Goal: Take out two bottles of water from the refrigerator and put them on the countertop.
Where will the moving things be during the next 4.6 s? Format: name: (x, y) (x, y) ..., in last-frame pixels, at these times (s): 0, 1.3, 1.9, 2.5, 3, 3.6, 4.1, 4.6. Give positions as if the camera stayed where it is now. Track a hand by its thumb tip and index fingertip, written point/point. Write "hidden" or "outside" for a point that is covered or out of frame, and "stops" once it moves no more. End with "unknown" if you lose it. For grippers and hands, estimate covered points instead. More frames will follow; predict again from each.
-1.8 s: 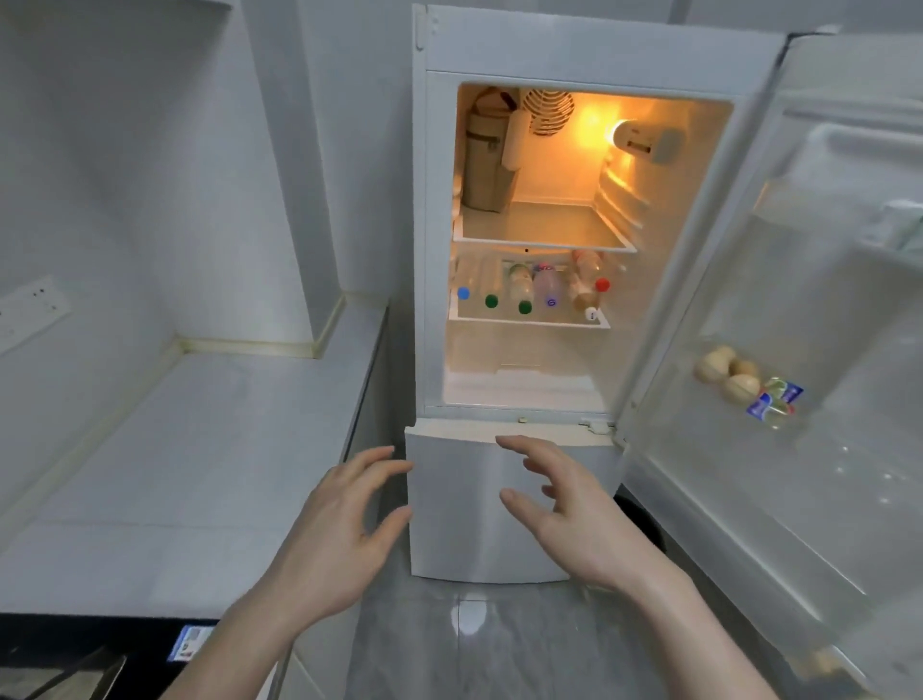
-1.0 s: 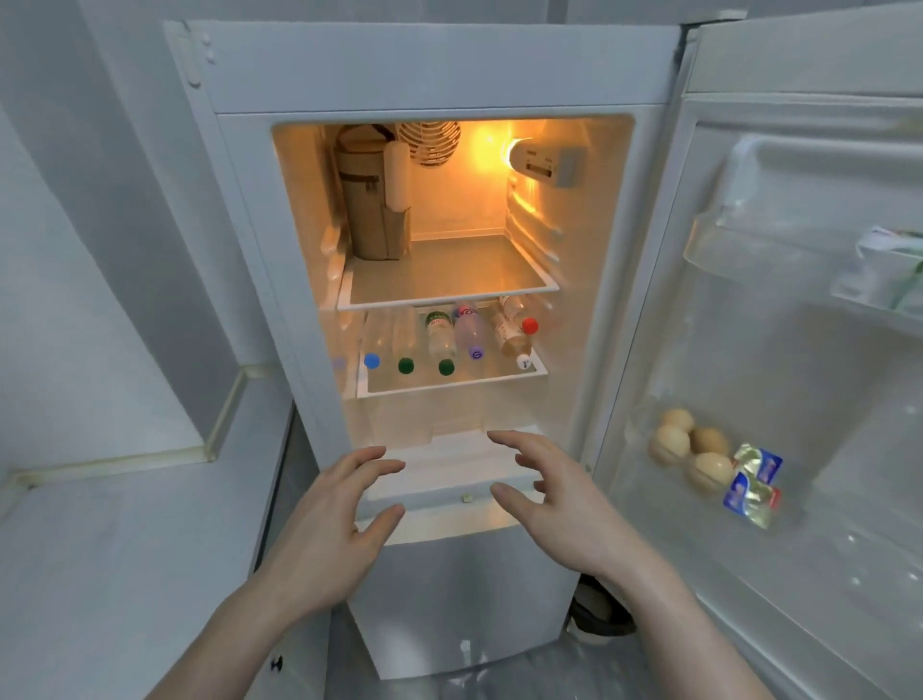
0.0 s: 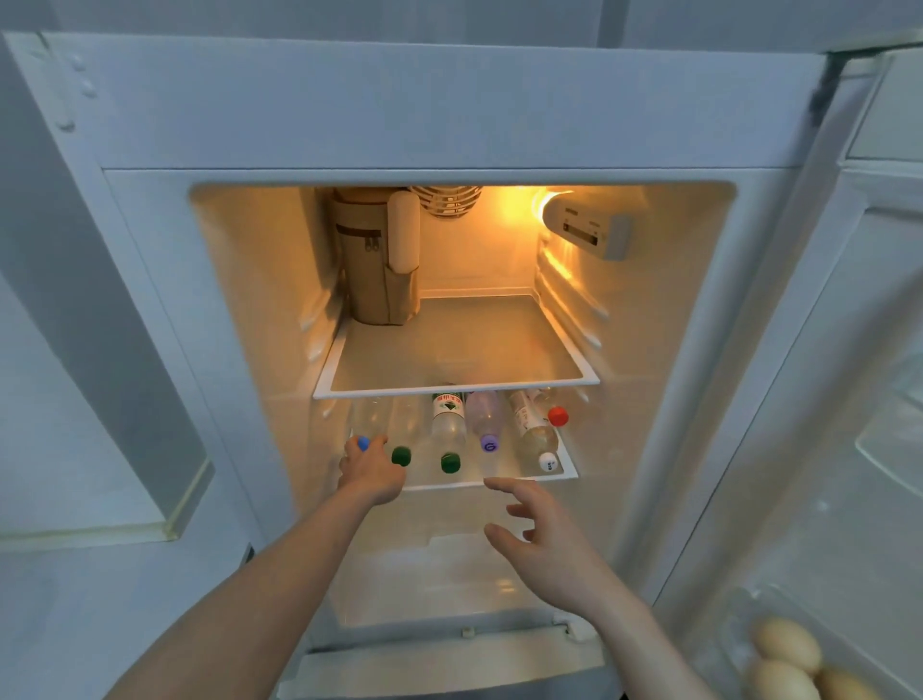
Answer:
clear unlabeled bottle with blue cap: (369, 421) (367, 444) (357, 495) (302, 538) outside hidden hidden hidden
clear unlabeled bottle with green cap: (407, 429) (408, 441) (411, 477) (414, 489) outside outside hidden hidden
left hand: (389, 468)/(382, 436) (372, 523)/(386, 467) (365, 552)/(364, 545) (307, 523)/(301, 519) outside unknown
right hand: (487, 520)/(486, 475) (418, 496)/(408, 471) (412, 538)/(413, 521) (385, 488)/(394, 485) outside unknown

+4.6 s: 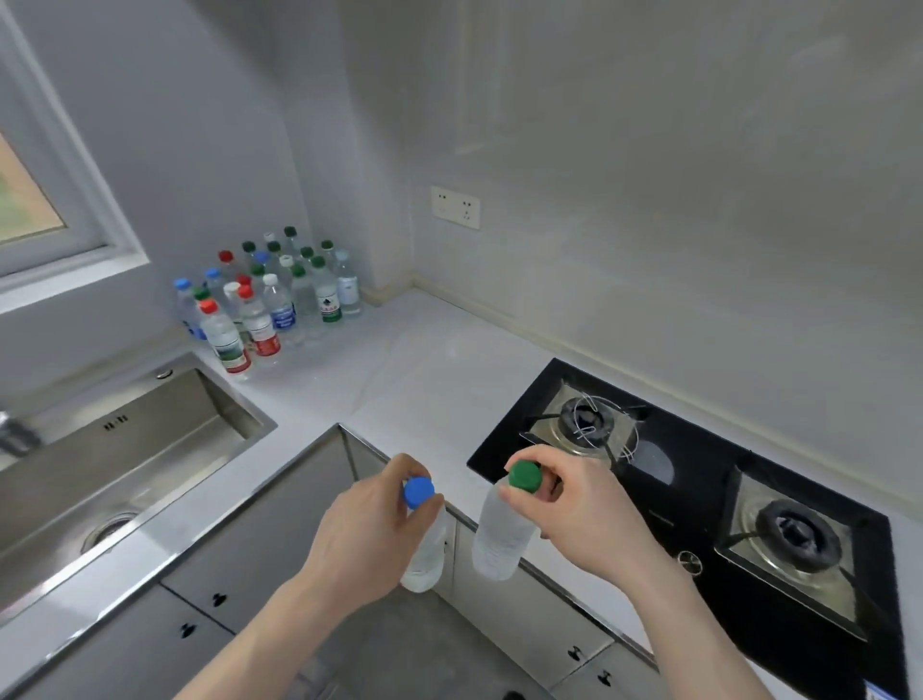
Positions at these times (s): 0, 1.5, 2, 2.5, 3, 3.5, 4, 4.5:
clear unlabeled bottle with blue cap: (424, 541) (275, 306) (223, 310) (222, 313) (217, 308) (215, 309) (218, 301) (221, 291)
clear unlabeled bottle with green cap: (506, 527) (361, 337) (320, 335) (302, 335) (270, 334) stops
left hand: (436, 491)/(425, 487) (281, 300)/(270, 301) (241, 305)/(229, 302) (237, 307)/(226, 306) (233, 307)/(222, 303) (229, 304)/(218, 300) (238, 285)/(234, 275) (354, 301)/(360, 291)
right hand: (506, 488)/(509, 475) (338, 298)/(345, 295) (292, 300)/(298, 295) (279, 302)/(285, 298) (250, 299)/(256, 295) (256, 303)/(257, 290) (290, 302)/(293, 283) (395, 333)/(407, 308)

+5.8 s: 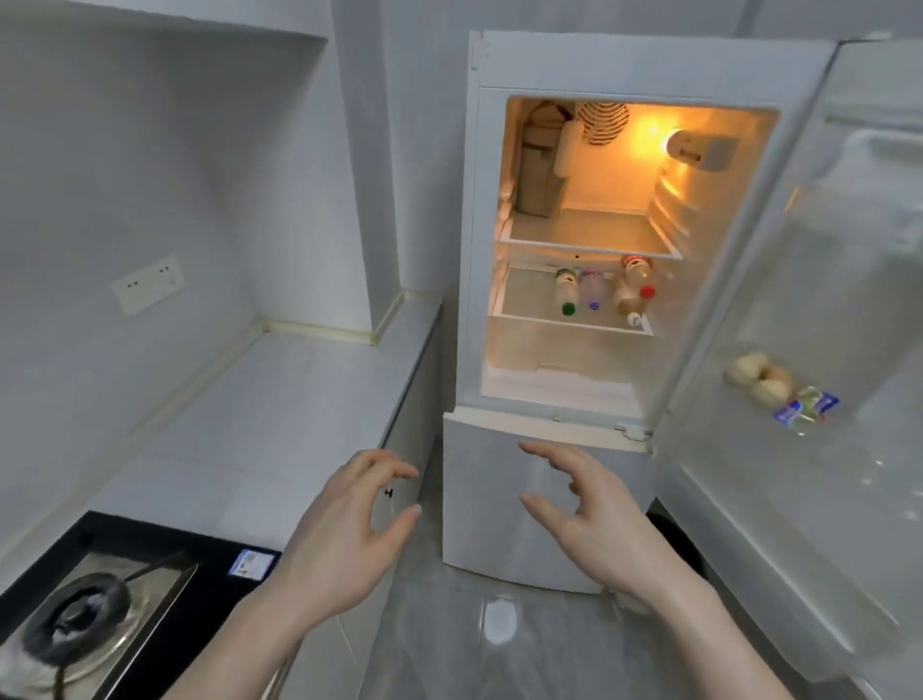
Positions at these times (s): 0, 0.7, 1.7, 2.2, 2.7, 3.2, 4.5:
green-capped bottle with green and white label: (567, 290) (567, 290) (567, 290) (561, 287) (555, 289) (549, 290) (457, 378)
purple bottle with purple cap: (593, 289) (593, 289) (593, 289) (593, 289) (586, 288) (584, 289) (496, 360)
left hand: (416, 505)/(419, 478) (511, 373)/(516, 356) (576, 326)/(578, 300) (558, 327)/(566, 302) (546, 323)/(556, 307) (541, 318)/(547, 306) (451, 369)/(450, 358)
right hand: (526, 490)/(521, 442) (589, 372)/(594, 341) (598, 309)/(603, 288) (582, 309)/(595, 292) (574, 318)/(575, 302) (574, 317)/(579, 305) (491, 352)/(487, 351)

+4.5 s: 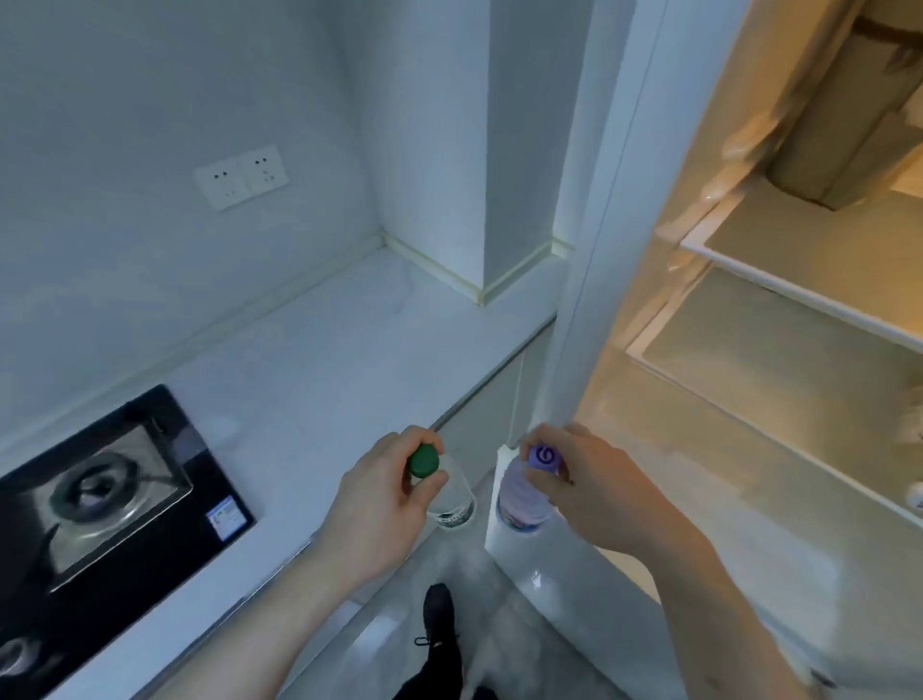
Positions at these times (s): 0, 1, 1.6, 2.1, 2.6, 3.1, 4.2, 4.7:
green-capped bottle with green and white label: (444, 492) outside outside hidden hidden hidden hidden hidden
purple bottle with purple cap: (528, 492) outside outside hidden hidden hidden hidden hidden
left hand: (440, 475)/(441, 460) outside unknown
right hand: (534, 466)/(525, 463) outside outside unknown

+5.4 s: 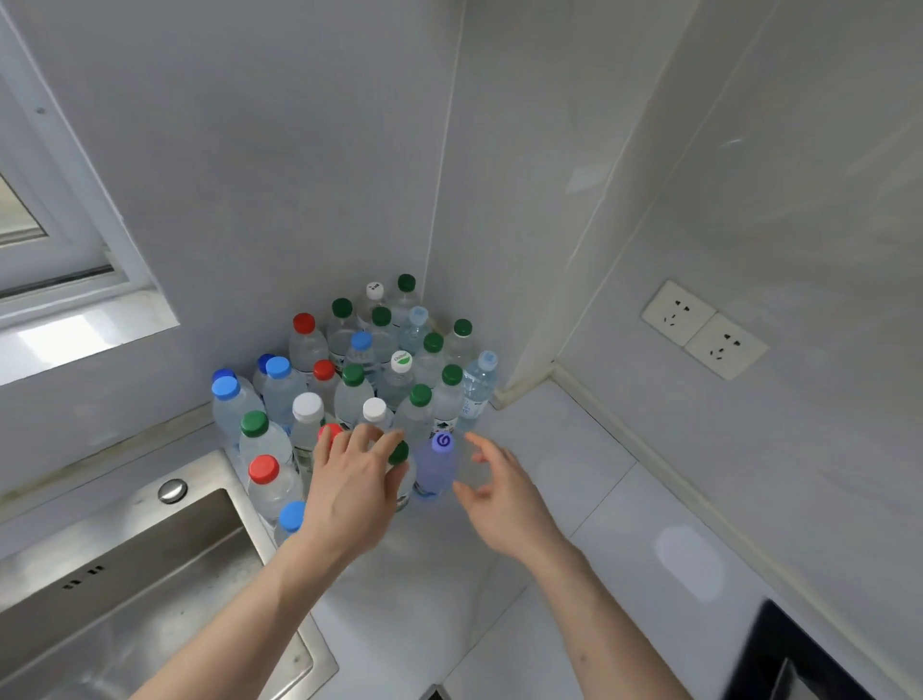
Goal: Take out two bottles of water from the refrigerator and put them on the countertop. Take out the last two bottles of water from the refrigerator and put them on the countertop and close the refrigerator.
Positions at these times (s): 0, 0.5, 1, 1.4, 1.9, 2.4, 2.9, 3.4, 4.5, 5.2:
left hand: (397, 467)/(395, 440) (488, 540)/(506, 504) outside outside unknown
right hand: (459, 480)/(467, 432) (574, 606)/(588, 541) outside unknown

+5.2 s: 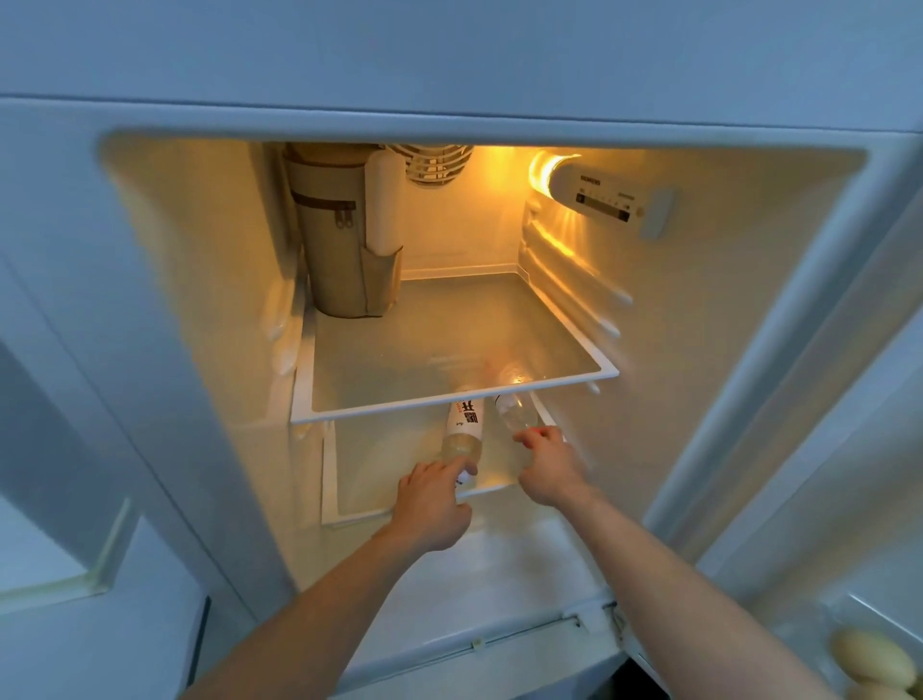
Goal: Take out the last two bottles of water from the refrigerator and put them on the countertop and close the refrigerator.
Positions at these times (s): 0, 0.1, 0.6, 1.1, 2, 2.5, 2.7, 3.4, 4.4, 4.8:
yellowish bottle with white cap: (463, 434) (462, 434) (458, 447) (449, 490) outside hidden hidden hidden hidden hidden
red-capped bottle with red and white label: (518, 413) (514, 418) (519, 436) (534, 463) outside hidden hidden hidden hidden hidden
left hand: (466, 503)/(475, 469) (464, 503)/(472, 469) (444, 525)/(458, 492) (454, 562)/(463, 541) outside unknown
right hand: (528, 473)/(515, 442) (520, 477)/(506, 449) (533, 514)/(509, 481) (531, 524)/(530, 508) outside unknown

